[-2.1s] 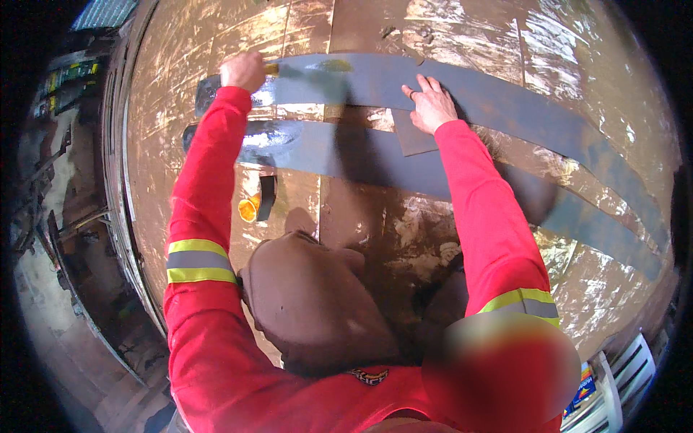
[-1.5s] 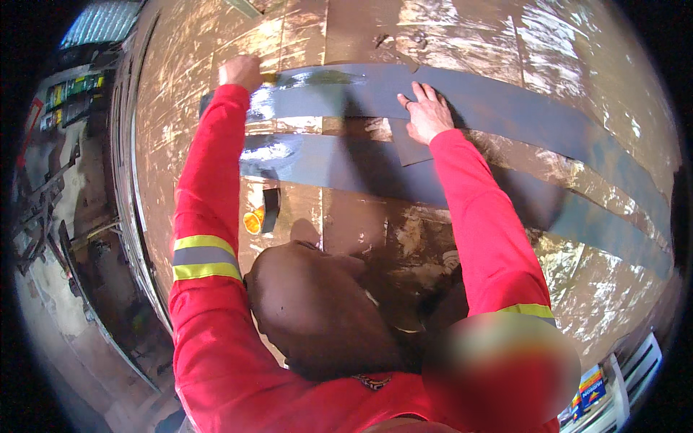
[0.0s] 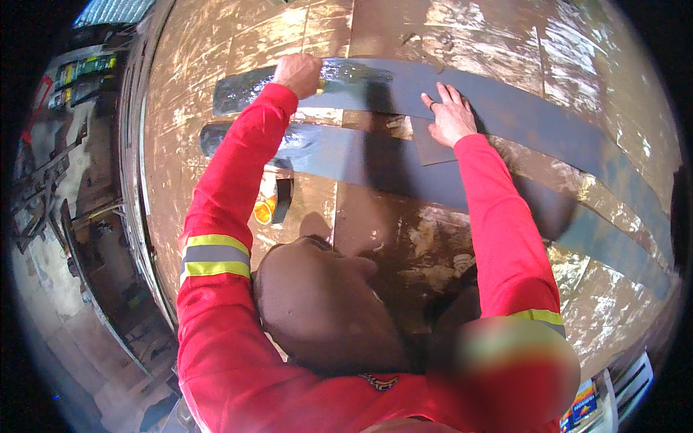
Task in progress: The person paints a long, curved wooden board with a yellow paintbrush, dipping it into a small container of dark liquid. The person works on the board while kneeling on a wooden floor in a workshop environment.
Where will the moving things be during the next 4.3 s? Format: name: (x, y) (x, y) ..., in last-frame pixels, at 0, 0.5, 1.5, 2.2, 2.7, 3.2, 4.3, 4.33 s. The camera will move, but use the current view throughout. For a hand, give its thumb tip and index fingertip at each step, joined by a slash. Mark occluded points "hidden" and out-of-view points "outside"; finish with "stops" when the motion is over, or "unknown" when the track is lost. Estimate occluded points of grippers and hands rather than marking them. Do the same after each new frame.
yellow paintbrush: (322, 82) (270, 95) (343, 101) (379, 76) (338, 92) (319, 86) (322, 96) (333, 98)
left hand: (314, 78)/(306, 73) (269, 94)/(262, 91) (334, 99)/(328, 95) (368, 70)/(357, 64) (339, 93)/(322, 77) (309, 80)/(304, 75) (316, 97)/(308, 94) (325, 99)/(318, 95)

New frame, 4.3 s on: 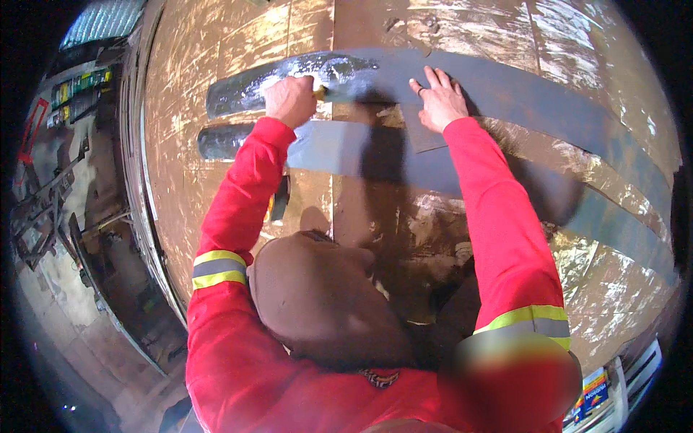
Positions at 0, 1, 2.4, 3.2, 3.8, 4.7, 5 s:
yellow paintbrush: (319, 92) (278, 62) (320, 97) (295, 98) (281, 87) (253, 78) (247, 83)
left hand: (311, 94)/(304, 91) (272, 60)/(267, 56) (306, 98)/(298, 93) (286, 101)/(275, 101) (274, 89)/(265, 85) (249, 82)/(243, 79) (243, 83)/(237, 80)

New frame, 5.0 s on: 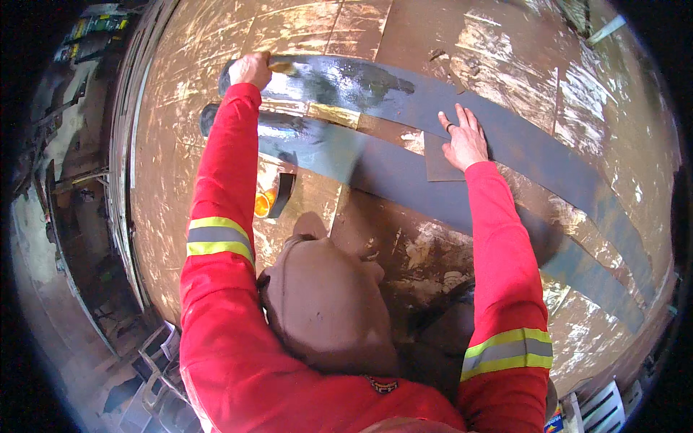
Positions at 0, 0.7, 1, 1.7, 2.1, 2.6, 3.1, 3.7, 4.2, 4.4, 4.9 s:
yellow paintbrush: (278, 67) (312, 64) (317, 56) (362, 57) (328, 64) (242, 208) (256, 210) (250, 218) (246, 219) (236, 222) (252, 213)
small gray rectangular sheet: (445, 158) (445, 158) (445, 158) (445, 158) (445, 158) (445, 158) (445, 158) (441, 145) (360, 235) (323, 272) (323, 272)
left hand: (275, 65)/(269, 61) (300, 64)/(290, 58) (312, 59)/(308, 54) (360, 54)/(355, 48) (314, 66)/(300, 52) (232, 214)/(225, 212) (244, 222)/(236, 222) (241, 237)/(239, 239) (242, 243)/(242, 248) (235, 248)/(236, 253) (244, 228)/(238, 229)
right hand: (448, 145)/(442, 114) (446, 145)/(441, 115) (447, 145)/(442, 116) (443, 141)/(438, 115) (450, 140)/(444, 113) (454, 122)/(448, 112) (475, 140)/(469, 122) (454, 167)/(448, 148) (377, 282)/(368, 277) (356, 302)/(347, 289) (437, 212)/(428, 192)

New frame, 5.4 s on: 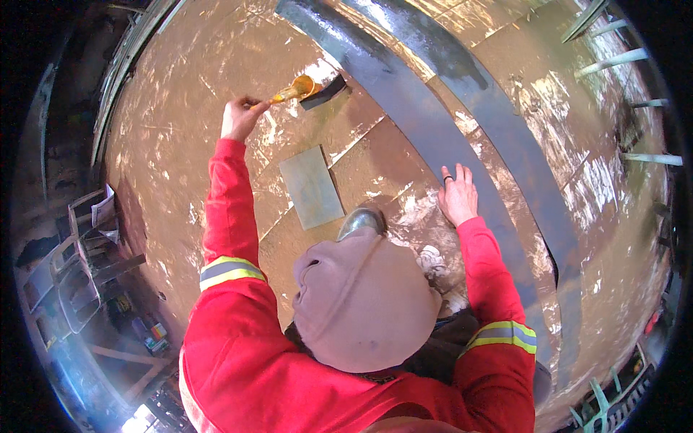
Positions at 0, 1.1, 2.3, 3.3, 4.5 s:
yellow paintbrush: (286, 94) (252, 89) (379, 69) (425, 102) (394, 106)
left hand: (265, 104)/(259, 106) (235, 119)/(233, 130) (369, 73)/(362, 67) (415, 94)/(412, 86) (383, 103)/(382, 92)

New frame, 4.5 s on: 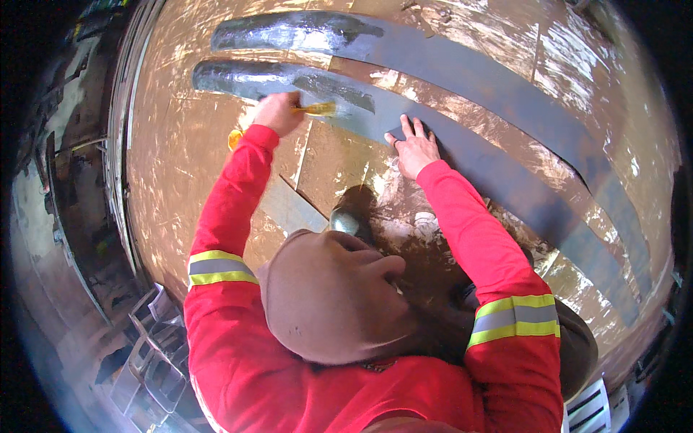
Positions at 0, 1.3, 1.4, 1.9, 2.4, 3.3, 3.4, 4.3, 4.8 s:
yellow paintbrush: (314, 108) (283, 85) (270, 76) (323, 72) (344, 85) (214, 138) (224, 144) (224, 154) (222, 162)
left hand: (302, 112)/(296, 104) (273, 87)/(268, 84) (262, 77)/(258, 72) (306, 74)/(298, 68) (334, 86)/(333, 80) (204, 144)/(197, 143) (210, 151)/(203, 149) (211, 171)/(210, 175) (216, 183)/(215, 186)
right hand: (402, 155)/(389, 138) (401, 156)/(390, 137) (402, 157)/(391, 139) (403, 152)/(391, 137) (400, 151)/(390, 138) (411, 163)/(397, 138) stops

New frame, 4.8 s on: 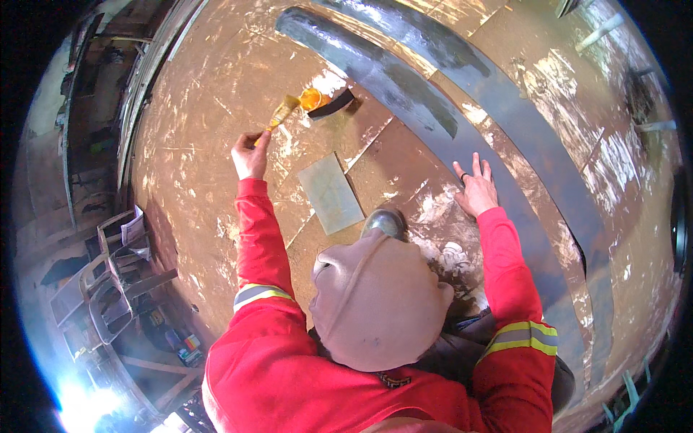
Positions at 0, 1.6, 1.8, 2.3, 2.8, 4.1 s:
yellow paintbrush: (281, 113) (401, 102) (458, 155) (375, 74) (402, 99) (452, 157)
left hand: (265, 131)/(262, 133) (394, 105)/(385, 104) (448, 156)/(442, 148) (369, 77)/(364, 70) (393, 94)/(383, 86) (438, 153)/(432, 143)
right hand: (462, 195)/(457, 165) (468, 209)/(469, 181) stops

